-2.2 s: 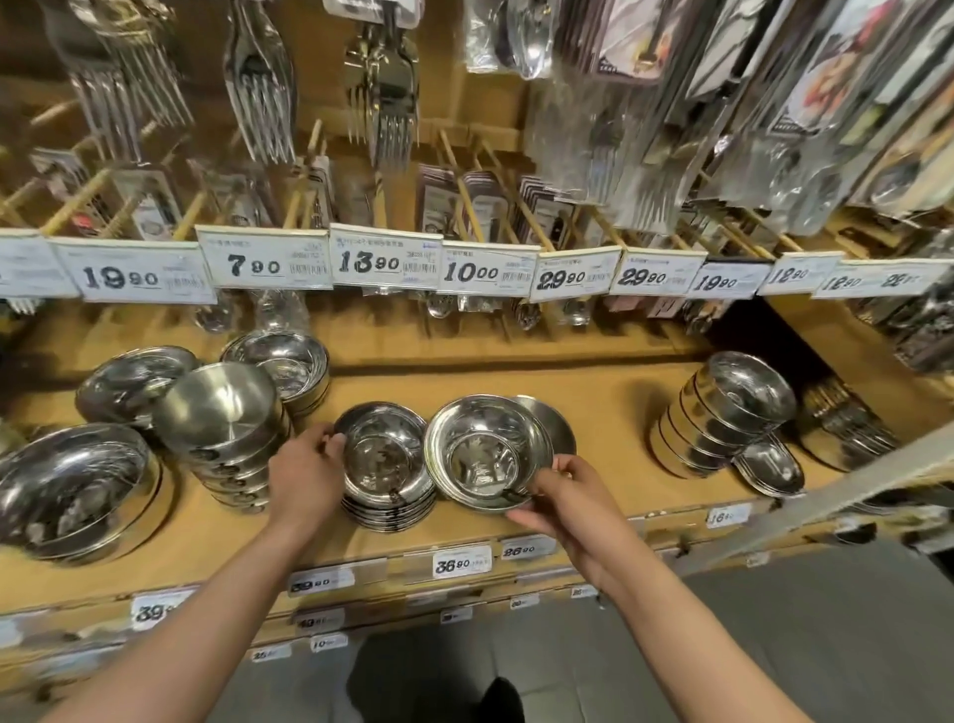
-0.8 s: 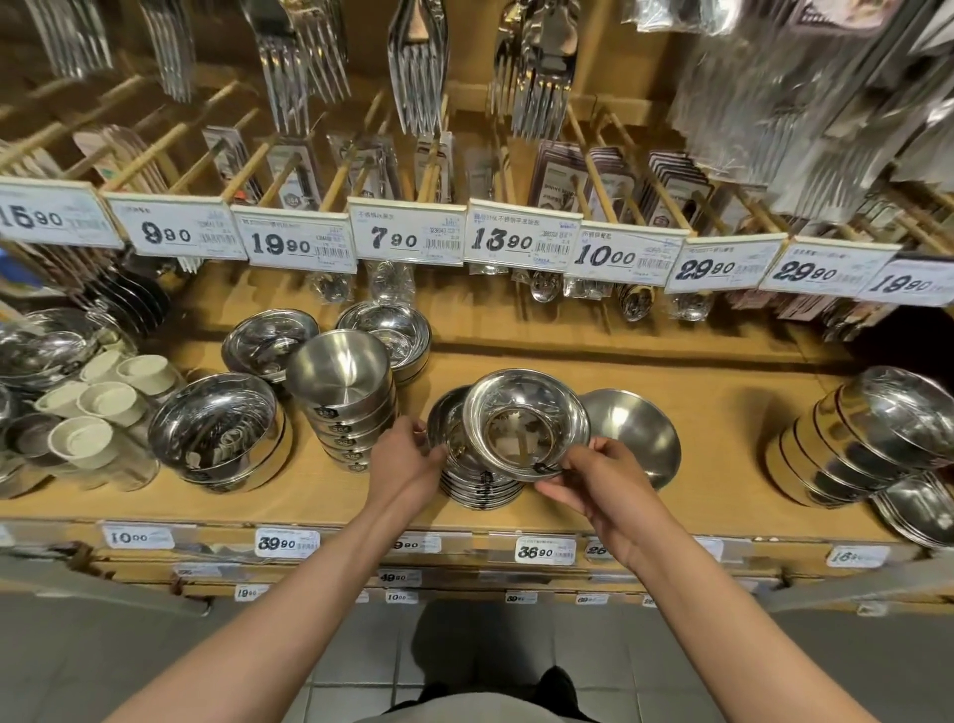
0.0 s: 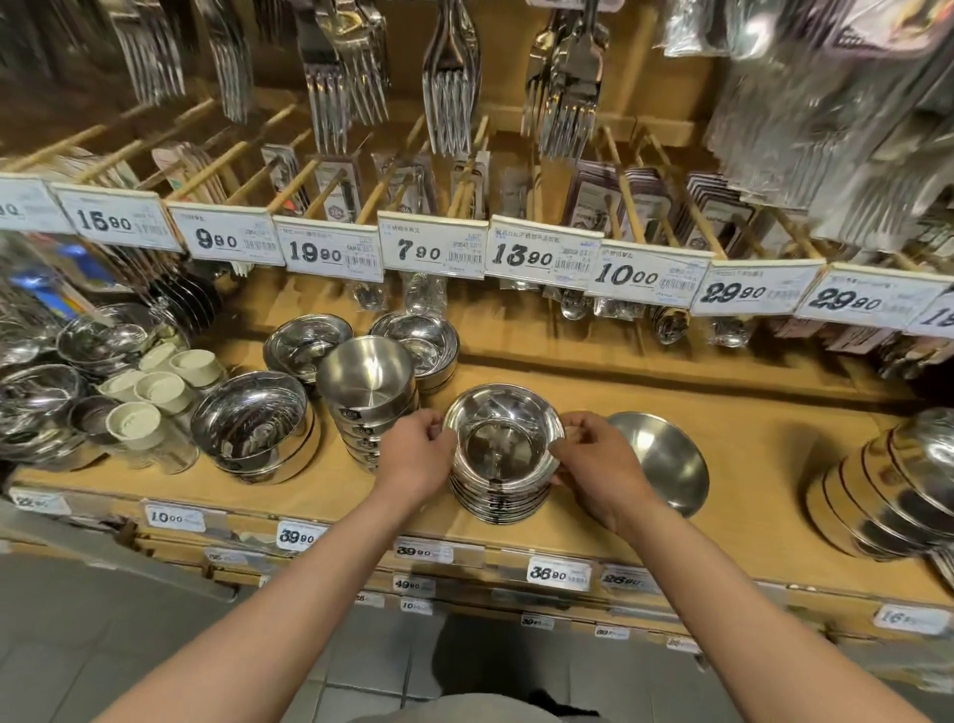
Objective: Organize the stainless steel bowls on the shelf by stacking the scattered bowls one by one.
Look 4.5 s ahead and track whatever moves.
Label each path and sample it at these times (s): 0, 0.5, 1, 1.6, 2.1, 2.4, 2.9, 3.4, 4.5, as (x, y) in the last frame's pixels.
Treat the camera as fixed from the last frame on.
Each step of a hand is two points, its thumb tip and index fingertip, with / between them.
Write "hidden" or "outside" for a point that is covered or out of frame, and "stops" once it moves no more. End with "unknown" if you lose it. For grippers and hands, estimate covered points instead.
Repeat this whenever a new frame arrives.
shiny wide-rimmed steel bowl: (307, 344) (307, 344) (307, 344) (307, 344) (307, 344) (307, 344) (309, 348) (290, 333) (403, 415)
shiny wide-rimmed steel bowl: (416, 341) (416, 341) (416, 341) (416, 341) (416, 341) (416, 341) (417, 348) (458, 351) (510, 424)
left hand: (449, 429)/(452, 435) (446, 428)/(449, 430) (445, 436)/(446, 429) (338, 402)/(359, 411) (240, 335)/(244, 348) (274, 338)/(257, 346) (274, 346)/(264, 349) (250, 316)/(242, 312) (344, 433)/(351, 405)
right hand: (547, 449)/(545, 426) (550, 450)/(535, 419) (554, 443)/(540, 440) (522, 362)/(516, 346) (444, 341)/(456, 351) (443, 350)/(453, 364) (461, 336)/(451, 324) (482, 341)/(485, 338) (546, 437)/(549, 420)

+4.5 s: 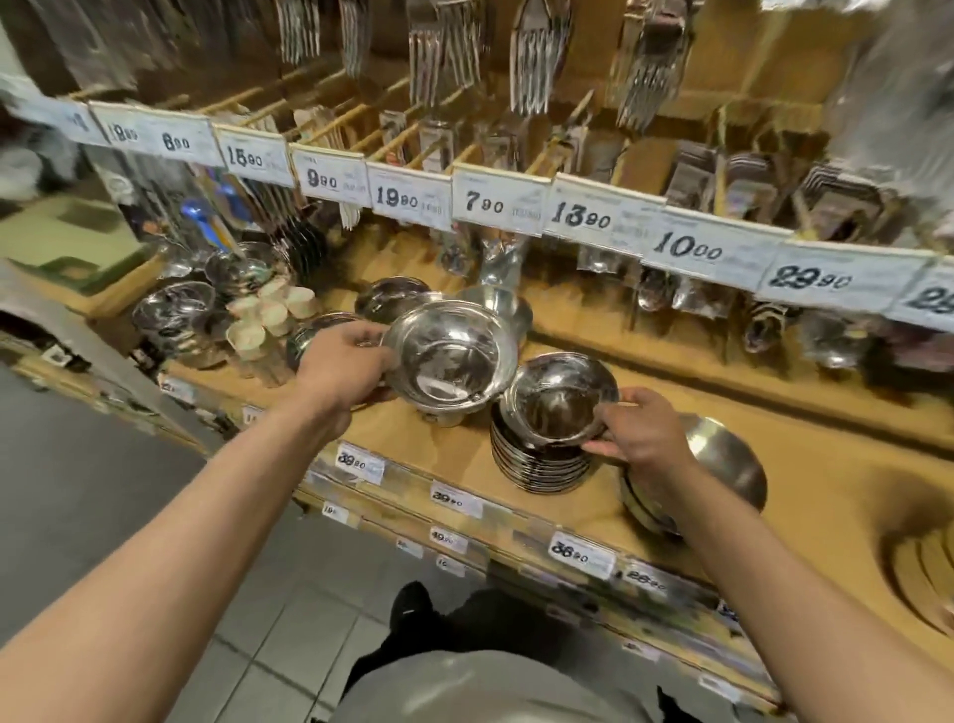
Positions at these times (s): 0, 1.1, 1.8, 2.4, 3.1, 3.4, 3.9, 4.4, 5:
shiny wide-rimmed steel bowl: (449, 356) (518, 371) (548, 398) stops
left hand: (398, 367)/(407, 342) (465, 368)/(477, 351) (491, 373)/(505, 372) (506, 374)/(492, 356) (490, 387)/(500, 383) (489, 388)/(496, 385) (491, 390)/(493, 386) (423, 375)/(432, 371) (308, 299)/(315, 299)
right hand: (590, 415)/(598, 402) (601, 420)/(608, 409) (608, 389)/(599, 413) (589, 424)/(606, 404) (583, 422)/(604, 398) (585, 420)/(598, 401) (592, 417)/(593, 421) (585, 387)/(588, 364) (451, 347)/(443, 338)

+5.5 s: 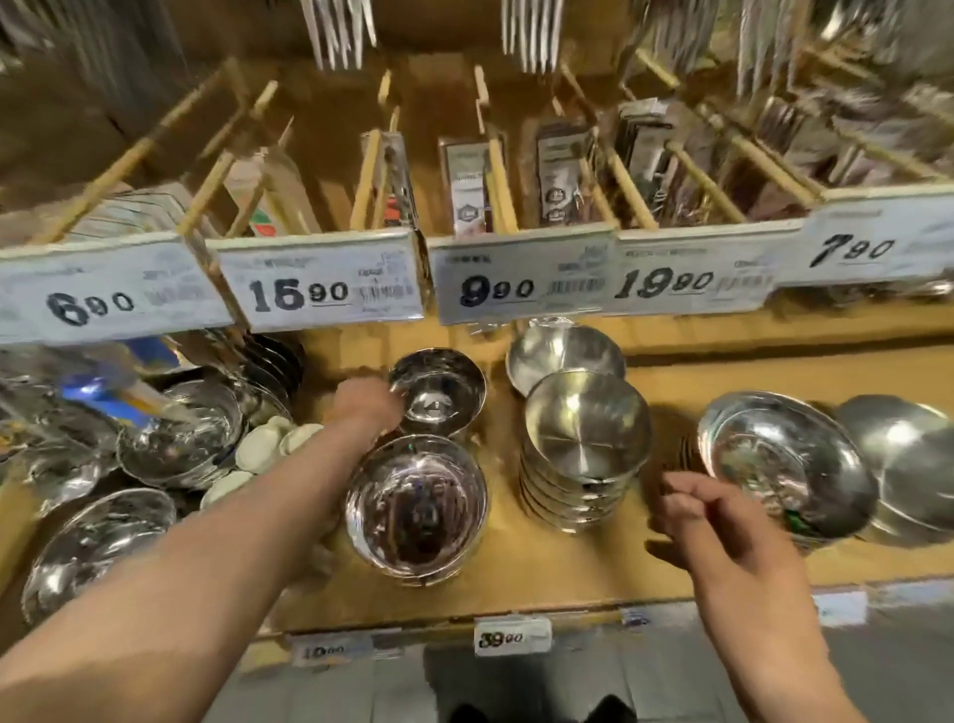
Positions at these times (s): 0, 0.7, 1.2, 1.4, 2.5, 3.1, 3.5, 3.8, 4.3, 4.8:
deep polished steel bowl: (435, 392) (407, 368) (416, 401) (413, 443) (565, 436) (722, 449) (824, 484) (898, 473) (941, 520) (952, 530)
brushed steel bowl: (565, 358) (565, 358) (565, 358) (565, 358) (713, 343) (940, 410) outside outside (905, 445) (906, 447)
left hand: (392, 395)/(383, 403) (354, 362)/(356, 384) (346, 435)/(362, 434) (341, 499)/(359, 487) (512, 490)/(513, 474) (655, 478)/(671, 472) (749, 501)/(752, 507) (819, 491)/(835, 494) (876, 549)/(918, 554) (903, 561)/(922, 551)
right hand: (675, 495)/(660, 489) (741, 439)/(722, 427) (671, 344)/(663, 335) (628, 350)/(654, 362) (759, 367)/(757, 367) outside outside outside outside outside

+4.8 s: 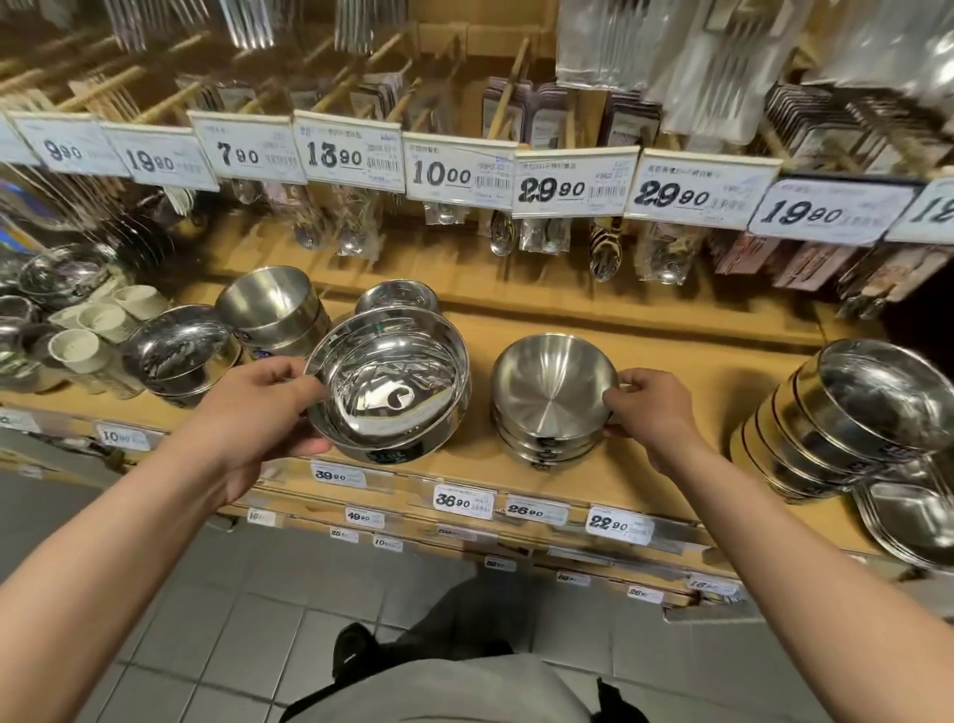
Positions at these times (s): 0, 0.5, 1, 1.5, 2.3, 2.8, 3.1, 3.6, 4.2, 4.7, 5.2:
deep polished steel bowl: (388, 385) (381, 377) (76, 388) (33, 347) (162, 321) stops
shiny wide-rimmed steel bowl: (401, 300) (401, 300) (401, 300) (401, 300) (401, 300) (401, 300) (401, 300) (401, 300) (401, 300) (400, 311) (422, 296)
left hand: (330, 388)/(340, 382) (317, 375)/(326, 375) outside/(13, 372) outside (116, 313)/(128, 317) (122, 321)/(136, 326) (123, 322)/(139, 325) (80, 292)/(90, 301) (167, 241)/(173, 231) (182, 274)/(196, 271) (208, 292)/(222, 285)
right hand: (608, 400)/(599, 398) (613, 354)/(619, 340) (176, 375)/(165, 360) (64, 342)/(138, 324) (195, 321)/(211, 316) (197, 331)/(208, 326) (200, 330)/(214, 325) (148, 318)/(184, 315) (350, 272)/(336, 277) (423, 306)/(426, 308) (443, 310)/(437, 304)

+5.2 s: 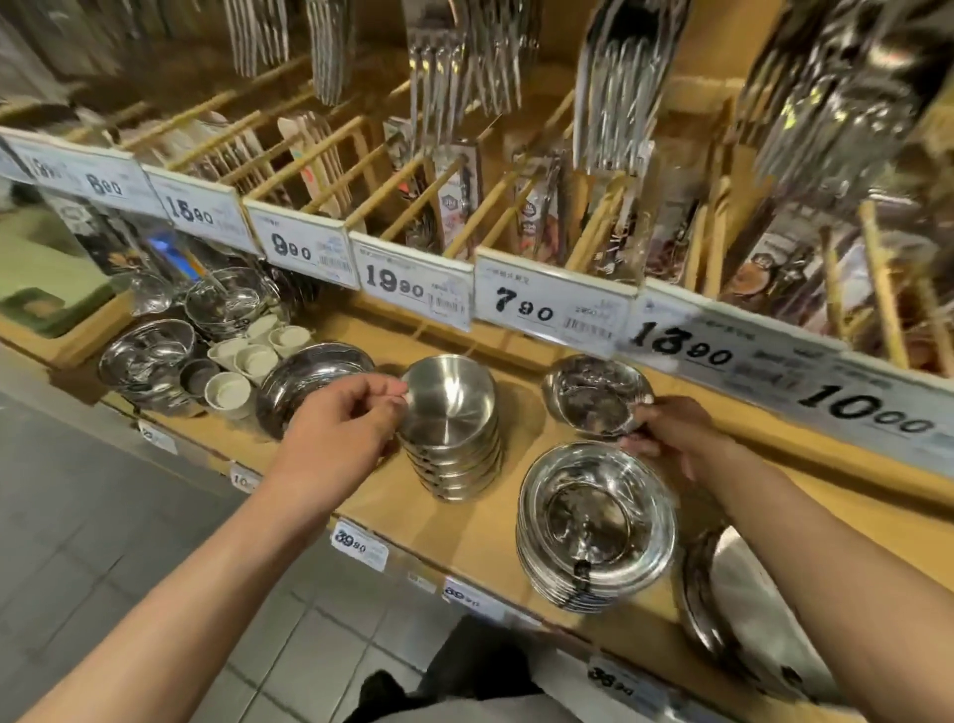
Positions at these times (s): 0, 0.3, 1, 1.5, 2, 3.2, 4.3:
shiny wide-rimmed steel bowl: (598, 395) (662, 417) (610, 473) (597, 494) (595, 500) stops
left hand: (394, 401)/(412, 395) (477, 404)/(491, 411) (543, 473)/(529, 451) (537, 494)/(519, 483) (537, 492)/(525, 494) (526, 491)/(542, 495) (487, 561)/(503, 559)
right hand: (629, 425)/(627, 421) (706, 444)/(696, 448) (636, 546)/(655, 538) (650, 535)/(652, 514) (645, 540)/(668, 541) (677, 529)/(657, 502) outside

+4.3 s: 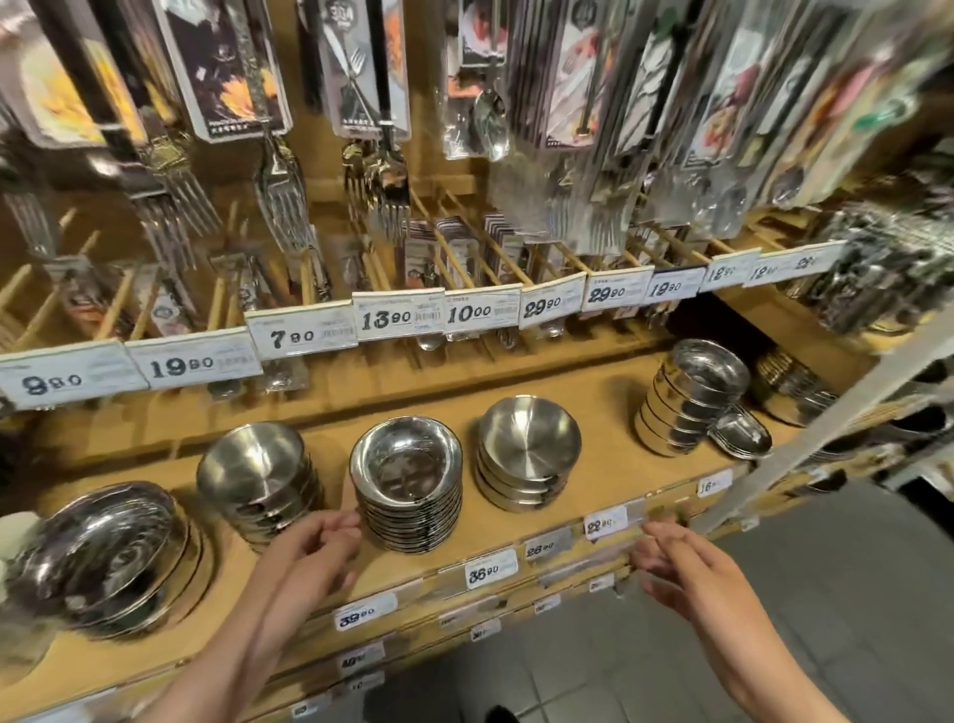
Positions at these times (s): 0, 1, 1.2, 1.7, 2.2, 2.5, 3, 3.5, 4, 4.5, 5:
stack of deep steel bowls: (690, 397) (690, 397) (690, 397) (690, 397) (687, 390) (697, 386) (644, 377) (584, 366) stops
left hand: (356, 530)/(366, 522) (331, 498)/(344, 495) (381, 539)/(393, 545) (573, 478)/(587, 481) (653, 376)/(657, 384) (666, 369)/(673, 374) (609, 365)/(632, 366) (560, 360)/(599, 346) (575, 378)/(578, 371) (624, 416)/(640, 427) (404, 511)/(430, 520)
right hand: (655, 531)/(635, 534) (486, 478)/(471, 475) (548, 515)/(529, 516) (717, 471)/(696, 471) (732, 374)/(706, 379) (740, 362)/(699, 374) (683, 351)/(656, 359) (604, 330)/(574, 353) (621, 349)/(596, 364) (660, 385)/(639, 396) (502, 449)/(498, 457)

